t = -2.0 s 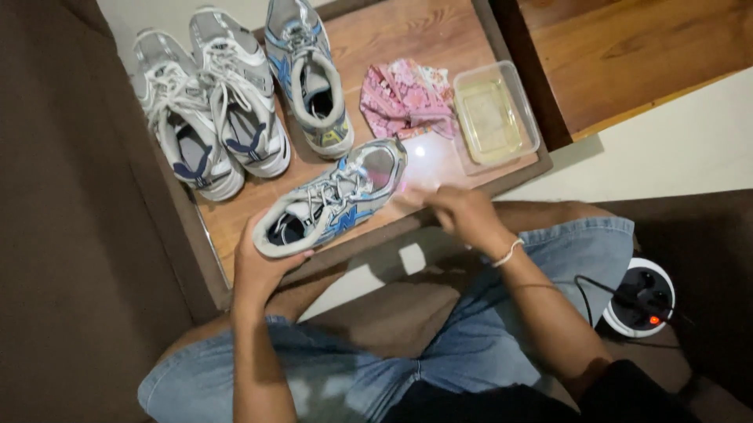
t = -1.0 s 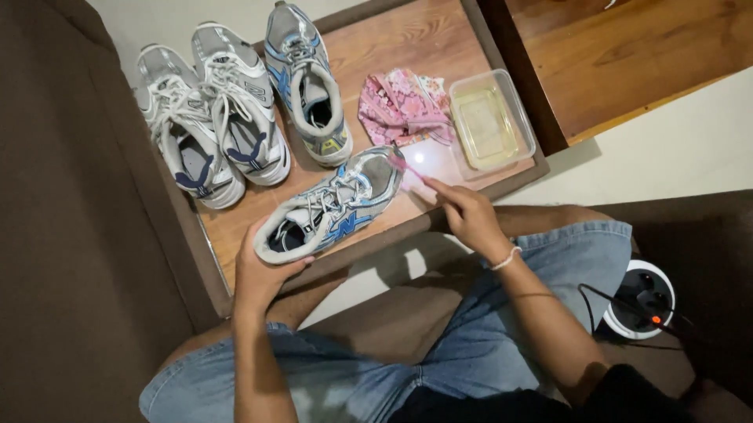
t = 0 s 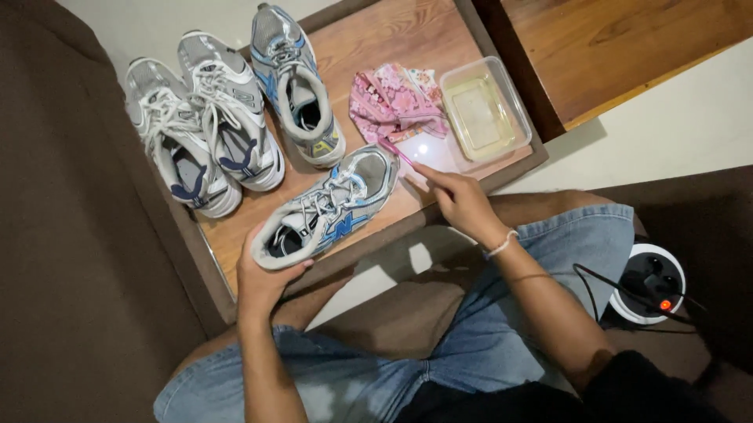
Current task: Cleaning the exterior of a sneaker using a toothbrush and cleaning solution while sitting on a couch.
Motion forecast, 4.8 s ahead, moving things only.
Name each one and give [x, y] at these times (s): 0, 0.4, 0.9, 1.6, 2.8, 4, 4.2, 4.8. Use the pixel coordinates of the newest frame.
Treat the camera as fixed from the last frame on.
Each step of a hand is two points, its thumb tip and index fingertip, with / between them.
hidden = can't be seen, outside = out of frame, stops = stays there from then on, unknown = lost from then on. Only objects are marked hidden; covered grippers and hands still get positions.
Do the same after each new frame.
pink toothbrush: [406, 159] [404, 158] [405, 157] [418, 169] [457, 139] [402, 172] [403, 185] [409, 179]
right hand: [436, 189]/[415, 164] [435, 188]/[413, 162] [434, 190]/[413, 163] [452, 195]/[428, 173] [472, 172]/[461, 161] [431, 204]/[414, 192] [430, 206]/[418, 200] [429, 203]/[418, 203]

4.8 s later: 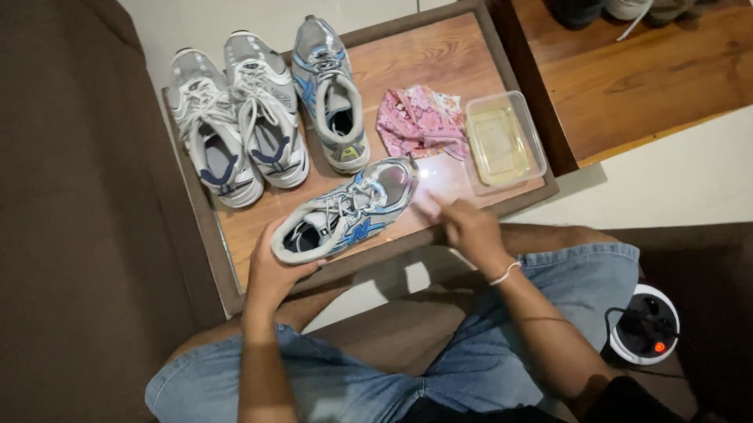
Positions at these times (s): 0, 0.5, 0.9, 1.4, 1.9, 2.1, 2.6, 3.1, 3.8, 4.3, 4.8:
pink toothbrush: [427, 194] [400, 209] [425, 177] [422, 190] [406, 207] [421, 199] [421, 184] [424, 185] [405, 207] [425, 189] [421, 186]
right hand: [444, 219]/[434, 218] [434, 233]/[413, 218] [453, 209]/[434, 188] [440, 212]/[429, 202] [433, 230]/[413, 213] [444, 226]/[431, 217] [449, 214]/[432, 194] [448, 212]/[432, 195] [438, 233]/[420, 221] [446, 215]/[429, 199] [448, 214]/[429, 196]

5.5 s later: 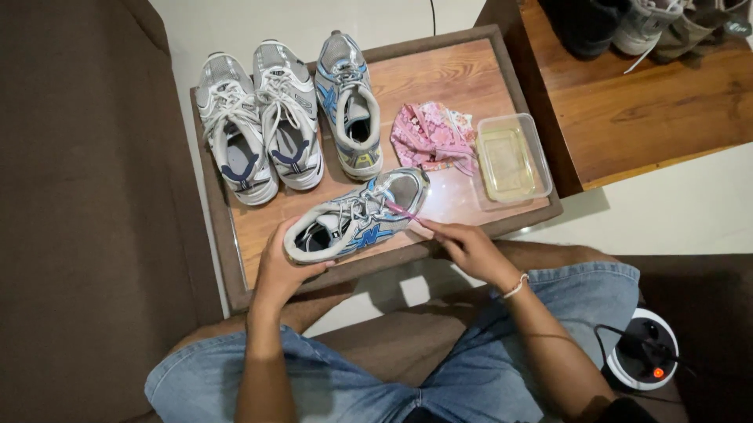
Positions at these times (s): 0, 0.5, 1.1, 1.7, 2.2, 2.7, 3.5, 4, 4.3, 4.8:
pink toothbrush: [413, 217] [415, 216] [413, 217] [432, 202] [412, 214] [404, 210] [429, 202] [429, 196] [441, 187] [423, 211]
right hand: [444, 242]/[421, 222] [442, 240]/[422, 223] [450, 241]/[426, 223] [463, 231]/[443, 210] [440, 236]/[419, 218] [433, 236]/[410, 215] [447, 227]/[431, 207] [453, 225]/[438, 201] [464, 220]/[449, 198] [446, 229]/[438, 211]

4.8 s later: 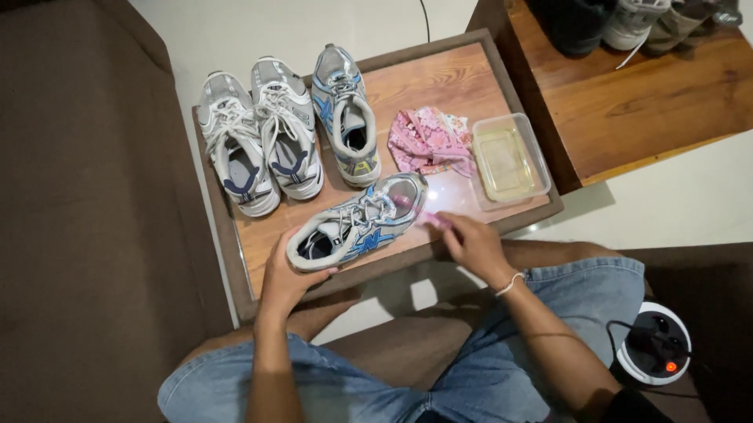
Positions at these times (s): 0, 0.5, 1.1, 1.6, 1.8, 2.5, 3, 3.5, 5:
pink toothbrush: [424, 215] [422, 219] [416, 223] [429, 208] [430, 205] [422, 233] [431, 213] [435, 205] [419, 220]
right hand: [447, 232]/[438, 214] [439, 223]/[431, 225] [434, 230]/[426, 233] [446, 215]/[441, 218] [448, 216]/[440, 218] [444, 237]/[437, 242] [452, 218]/[446, 225] [455, 216]/[448, 220] [442, 225]/[433, 224]

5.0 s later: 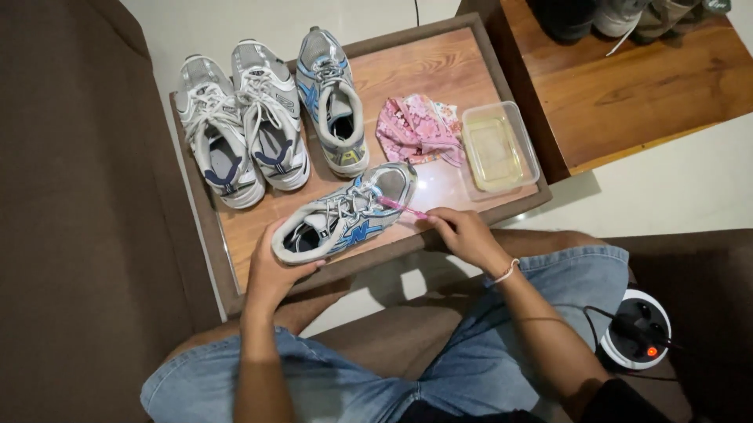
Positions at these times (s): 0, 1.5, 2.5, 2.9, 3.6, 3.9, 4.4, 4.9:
pink toothbrush: [408, 210] [408, 205] [500, 167] [502, 170] [416, 194] [412, 202] [421, 194] [420, 199]
right hand: [432, 215]/[422, 214] [428, 214]/[420, 213] [515, 188]/[500, 196] [514, 191]/[504, 203] [438, 210]/[430, 198] [433, 217]/[428, 206] [444, 209]/[436, 201] [444, 211]/[433, 205]

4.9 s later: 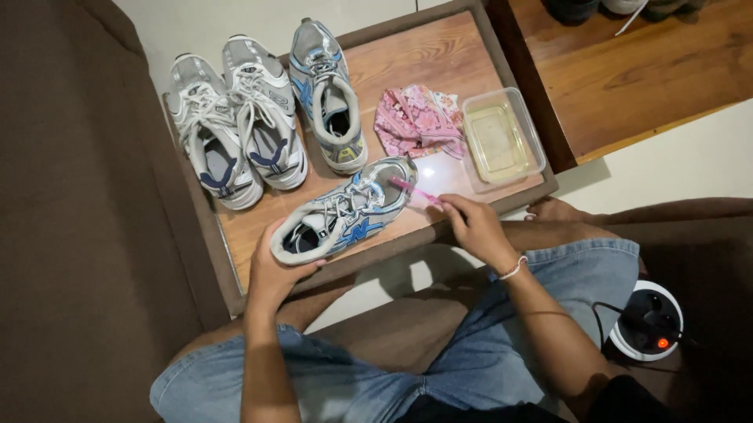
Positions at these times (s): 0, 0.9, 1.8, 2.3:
pink toothbrush: [422, 194] [407, 202] [416, 188] [415, 188]

